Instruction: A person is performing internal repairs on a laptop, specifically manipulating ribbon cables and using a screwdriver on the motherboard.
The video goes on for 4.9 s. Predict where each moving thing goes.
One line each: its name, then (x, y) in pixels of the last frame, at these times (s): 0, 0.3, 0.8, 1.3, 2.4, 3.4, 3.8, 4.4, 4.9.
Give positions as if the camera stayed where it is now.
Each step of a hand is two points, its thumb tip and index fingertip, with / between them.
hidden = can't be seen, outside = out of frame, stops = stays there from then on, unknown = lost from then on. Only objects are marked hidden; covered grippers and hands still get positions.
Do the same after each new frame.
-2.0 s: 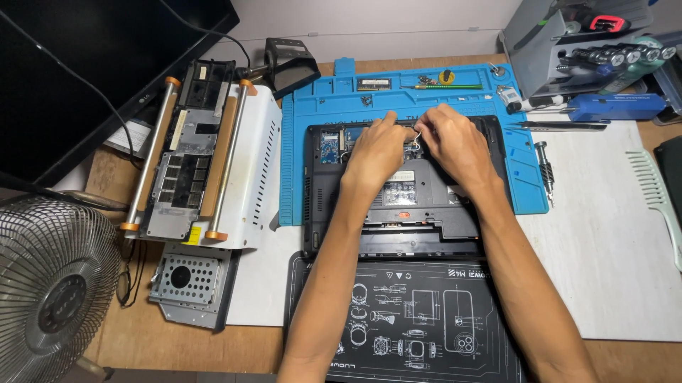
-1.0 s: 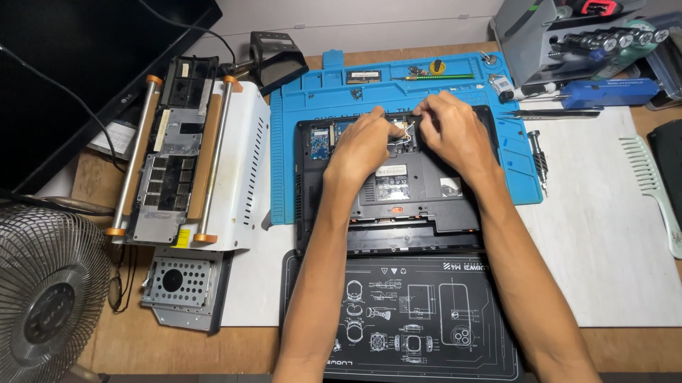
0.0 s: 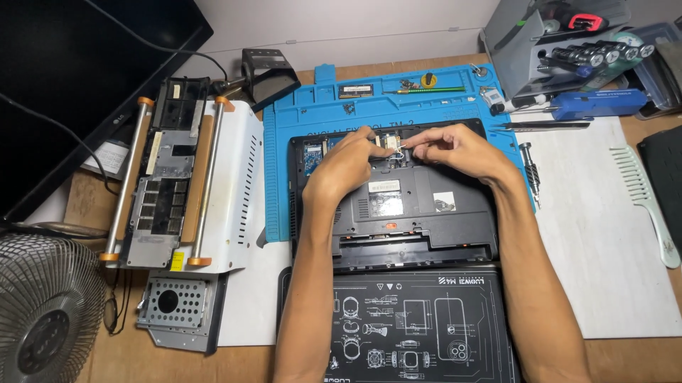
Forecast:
silver and black precision screwdriver: (531, 171) (531, 171) (531, 171) (531, 171) (531, 171) (531, 171) (531, 171) (532, 173) (544, 98)
left hand: (361, 167)/(386, 156) (363, 169)/(387, 157) (361, 166)/(390, 154) (360, 169)/(389, 153) (362, 166)/(390, 153) (374, 171)/(391, 161) (371, 168)/(396, 147) stops
right hand: (418, 155)/(406, 146) (418, 157)/(404, 146) (418, 155)/(402, 147) (414, 131)/(407, 132) (403, 134)/(403, 137) (429, 133)/(429, 131) (529, 146)/(552, 160) (527, 162)/(534, 168) (543, 103)/(544, 113)

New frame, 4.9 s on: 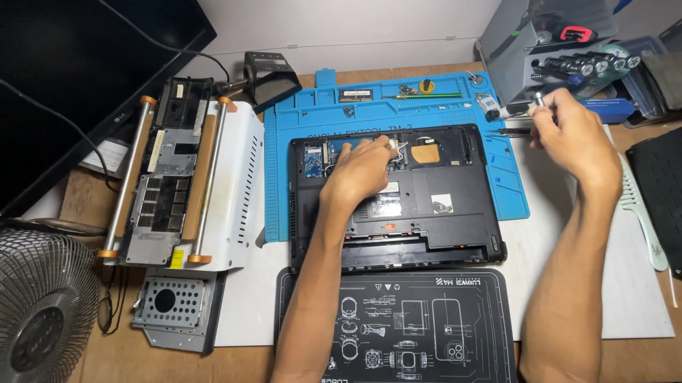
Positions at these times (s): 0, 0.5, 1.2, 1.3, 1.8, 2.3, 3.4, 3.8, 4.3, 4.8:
silver and black precision screwdriver: (538, 104) (385, 123) hidden hidden hidden (356, 74) (373, 95) (471, 108) (457, 120) (443, 126)
left hand: (369, 171)/(395, 153) (378, 184)/(392, 163) (382, 191)/(392, 166) (385, 190)/(394, 165) (384, 190)/(393, 166) (373, 180)/(392, 164) (387, 183)/(396, 163) (391, 172)/(391, 171) (396, 147)/(399, 124) (401, 147)/(401, 128)
right hand: (537, 108)/(538, 118) (398, 124)/(363, 108) (346, 115)/(308, 119) (352, 111)/(315, 115) (353, 114)/(314, 116) (335, 59)/(367, 88) (353, 97)/(353, 94) (445, 111)/(448, 104) (441, 120)/(445, 113) (424, 132)/(430, 120)

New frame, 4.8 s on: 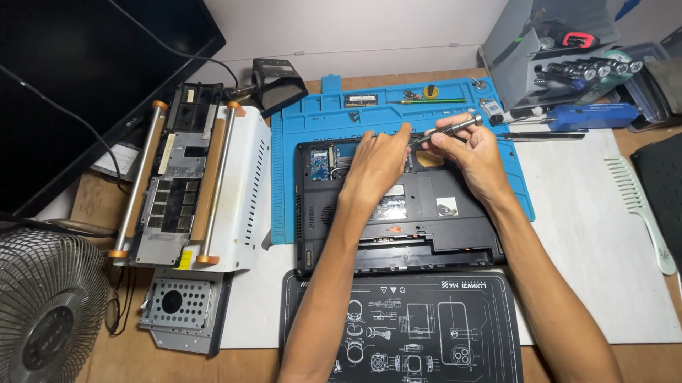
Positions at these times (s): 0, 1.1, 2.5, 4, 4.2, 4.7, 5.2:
silver and black precision screwdriver: (449, 129) (445, 127) (456, 121) (411, 125) stops
left hand: (406, 150)/(406, 132) (399, 152)/(400, 130) (395, 162)/(397, 135) (381, 171)/(397, 159) stops
right hand: (429, 135)/(435, 124) (440, 130)/(443, 116) (454, 123)/(461, 112) (405, 130)/(420, 104) (413, 118)/(414, 96) (401, 128)/(412, 102) (399, 128)/(416, 96)

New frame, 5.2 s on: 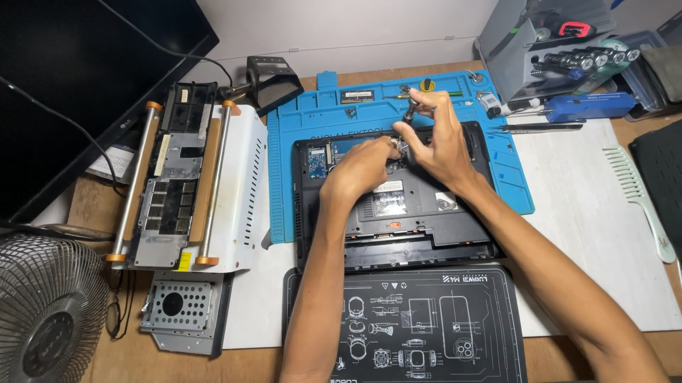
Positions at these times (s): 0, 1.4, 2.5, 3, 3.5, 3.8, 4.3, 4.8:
silver and black precision screwdriver: (409, 114) (402, 115) (514, 150) (507, 153) stops
left hand: (377, 166)/(393, 157) (380, 163)/(395, 156) (387, 135)/(392, 134) (401, 140)/(399, 141) (401, 134)/(402, 136) (400, 139)/(401, 140) (397, 139)/(401, 143) (392, 143)/(402, 143)
right hand: (396, 122)/(412, 90) (400, 123)/(401, 94) (506, 151)/(509, 133) (502, 157)/(503, 140) stops

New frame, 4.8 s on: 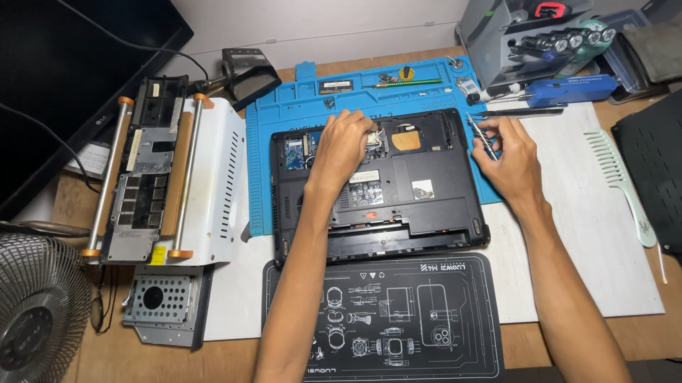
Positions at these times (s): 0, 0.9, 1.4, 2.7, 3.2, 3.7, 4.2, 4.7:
right hand: (478, 142)/(481, 126) (383, 143)/(382, 129) (392, 140)/(394, 139) stops

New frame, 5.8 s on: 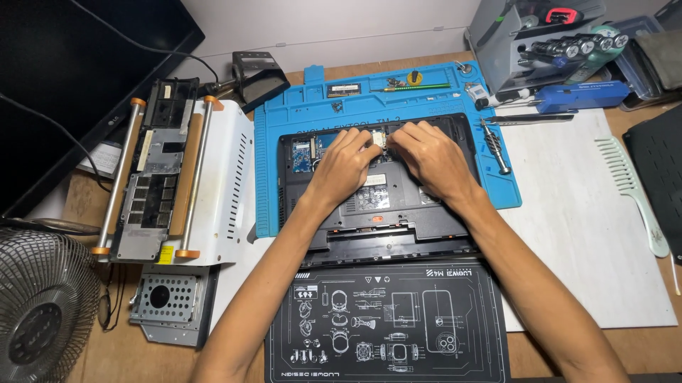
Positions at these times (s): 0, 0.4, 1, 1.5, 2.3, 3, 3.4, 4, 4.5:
left hand: (368, 149)/(376, 156) (375, 148)/(373, 149) (383, 151)/(377, 153) stops

